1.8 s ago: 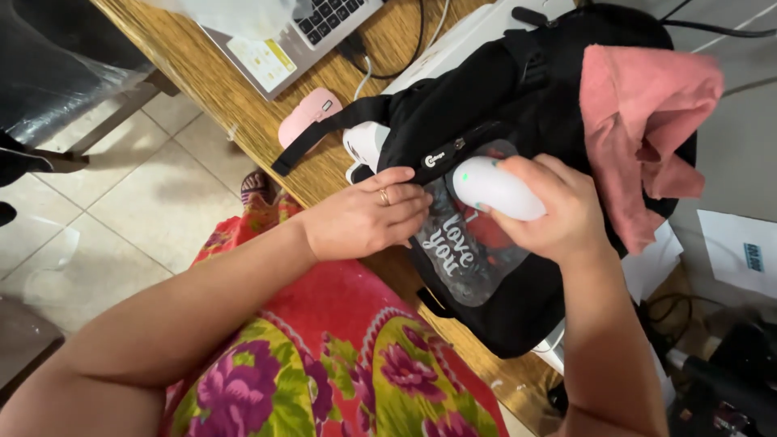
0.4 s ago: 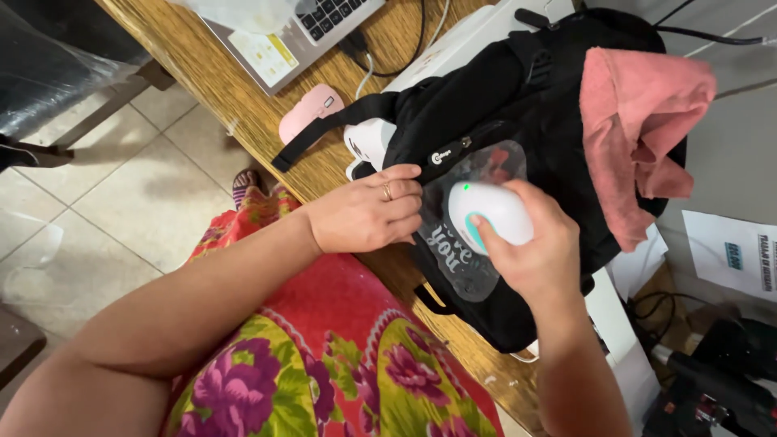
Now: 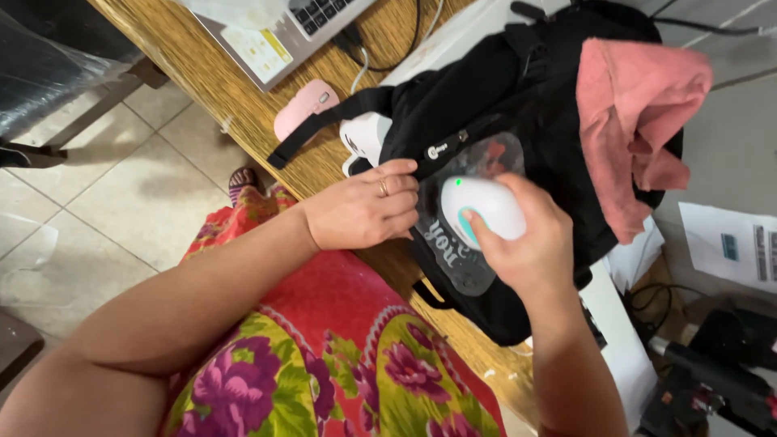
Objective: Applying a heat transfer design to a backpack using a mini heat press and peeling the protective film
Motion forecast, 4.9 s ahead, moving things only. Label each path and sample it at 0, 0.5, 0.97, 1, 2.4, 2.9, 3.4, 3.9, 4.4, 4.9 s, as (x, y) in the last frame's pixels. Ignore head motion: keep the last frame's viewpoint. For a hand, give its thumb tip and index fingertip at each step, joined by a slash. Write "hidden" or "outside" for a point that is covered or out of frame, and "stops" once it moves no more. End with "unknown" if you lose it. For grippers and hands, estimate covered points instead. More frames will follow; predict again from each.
white and teal mini heat press: (481, 210) (470, 214) (461, 220) (461, 218) (456, 231) (472, 230) (464, 255) (463, 257) (461, 261) (491, 245)
left hand: (425, 240)/(422, 214) (421, 241)/(420, 215) (417, 234)/(406, 218) (418, 235)/(406, 218) (419, 238)/(409, 216) (421, 230)/(415, 216) (419, 231)/(414, 215) (418, 228)/(411, 213) stops
right hand: (468, 213)/(497, 179) (455, 218)/(485, 183) (447, 224)/(474, 191) (447, 222)/(473, 190) (442, 238)/(473, 208) (459, 237)/(489, 208) (451, 258)/(480, 231) (449, 258)/(484, 233) (449, 263)/(483, 240) (478, 247)/(512, 224)

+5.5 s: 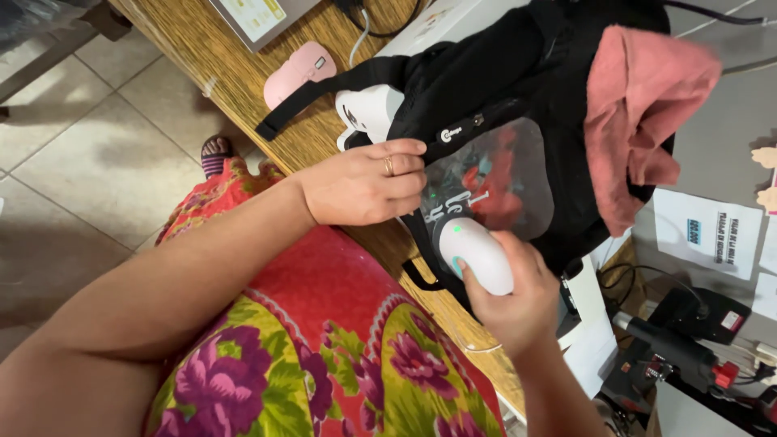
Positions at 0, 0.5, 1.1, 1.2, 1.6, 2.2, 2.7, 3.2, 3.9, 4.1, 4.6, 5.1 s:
white and teal mini heat press: (474, 255) (466, 250) (499, 237) (513, 228) (527, 218) (523, 218) (506, 239) (497, 240) (504, 233) (519, 219) (541, 182) (665, 240)
left hand: (430, 207)/(422, 196) (425, 201)/(416, 197) (431, 208)/(423, 199) (432, 207)/(424, 199) (435, 205)/(429, 199) (434, 206)/(429, 200) (434, 204)/(429, 198) (434, 204)/(429, 199) (433, 206)/(431, 201) (433, 207)/(430, 203) (435, 206)/(432, 200) (459, 246)/(439, 203)
right hand: (461, 260)/(492, 233) (456, 253)/(495, 232) (485, 239)/(526, 219) (501, 229)/(541, 209) (511, 216)/(549, 192) (504, 221)/(543, 197) (485, 244)/(519, 216) (478, 243)/(511, 214) (486, 234)/(519, 206) (501, 214)/(538, 188) (521, 173)/(563, 152) (651, 227)/(695, 218)

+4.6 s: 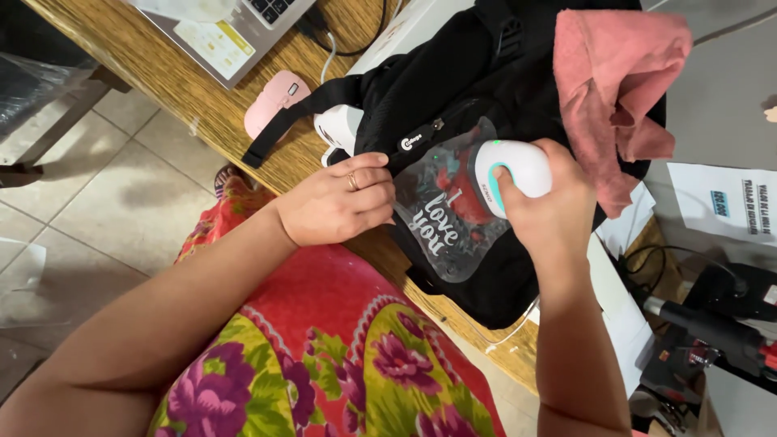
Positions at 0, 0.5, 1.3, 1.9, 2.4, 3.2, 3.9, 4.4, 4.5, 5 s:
white and teal mini heat press: (510, 176) (642, 220) (621, 141) (687, 156) hidden hidden hidden hidden hidden hidden
pink cloth: (614, 93) (614, 93) (614, 93) (616, 99) (613, 172) (521, 159) (517, 161) (496, 170) (494, 163) (488, 157)
left hand: (401, 212)/(400, 206) (427, 248)/(405, 209) (496, 147)/(509, 124) (498, 133)/(512, 117) (471, 124)/(484, 104) (457, 89)/(458, 100) stops
right hand: (495, 169)/(532, 143) (632, 208)/(677, 193) (615, 133)/(631, 121) (631, 186)/(658, 171) (520, 271)/(517, 265) (442, 249)/(418, 248) (445, 248)/(436, 246) (418, 255)/(400, 250) (406, 237)/(389, 236) (415, 242)/(391, 235)

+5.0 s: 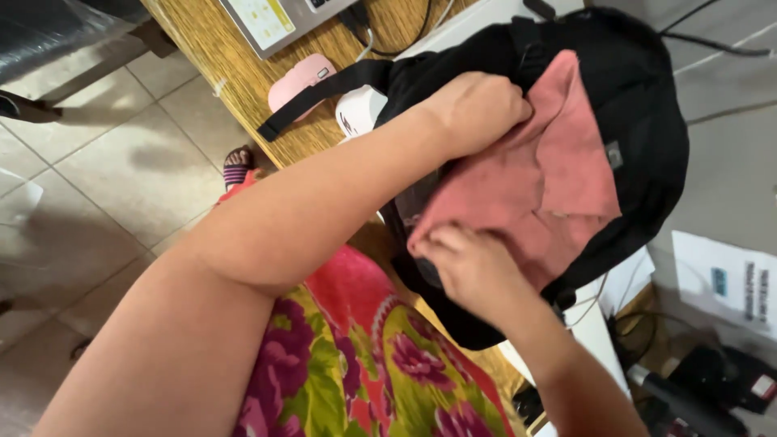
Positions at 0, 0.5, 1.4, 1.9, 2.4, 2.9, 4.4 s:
pink cloth: (534, 180) (540, 172) (544, 182) (556, 170) (569, 169) (598, 168) (651, 168)
clear transfer film: (412, 206) (412, 206) (412, 206) (412, 206) (412, 206) (412, 206) (452, 247)
left hand: (505, 116)/(505, 129) (506, 120)/(506, 130) (508, 121)/(507, 127) (500, 121)/(506, 127) (499, 122)/(505, 128) (499, 136)/(509, 135) (576, 226)/(575, 229)
right hand: (439, 252)/(417, 240) (435, 211)/(424, 206) (464, 249)/(439, 243) (462, 234)/(452, 228) (472, 221)/(467, 226) (503, 223)/(481, 215) (595, 208)/(605, 188)

